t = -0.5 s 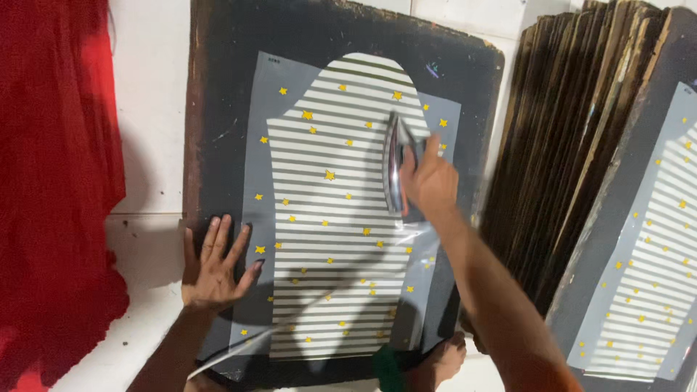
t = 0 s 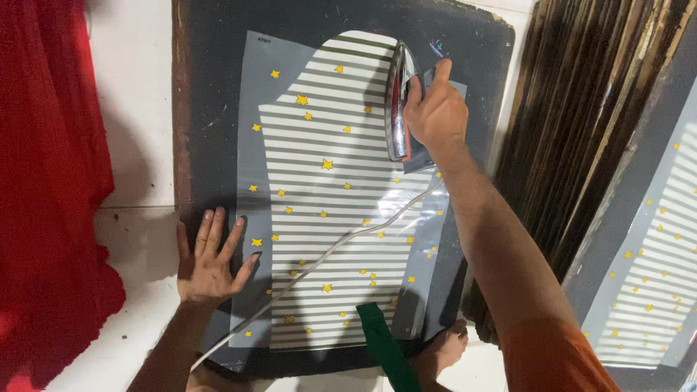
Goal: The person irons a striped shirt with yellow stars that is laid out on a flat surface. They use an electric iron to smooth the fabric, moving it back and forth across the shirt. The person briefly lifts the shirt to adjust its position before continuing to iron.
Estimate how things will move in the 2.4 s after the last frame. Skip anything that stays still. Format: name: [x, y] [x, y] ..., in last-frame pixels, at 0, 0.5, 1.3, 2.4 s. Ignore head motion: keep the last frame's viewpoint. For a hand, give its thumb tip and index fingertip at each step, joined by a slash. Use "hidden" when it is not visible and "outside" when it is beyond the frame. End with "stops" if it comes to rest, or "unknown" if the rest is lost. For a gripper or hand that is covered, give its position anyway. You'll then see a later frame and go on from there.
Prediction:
corded chrome electric iron: [405, 107] [422, 134] [405, 173] [350, 104]
right hand: [414, 80]/[445, 62] [430, 117]/[449, 111] [406, 169]/[422, 159] [352, 77]/[369, 72]

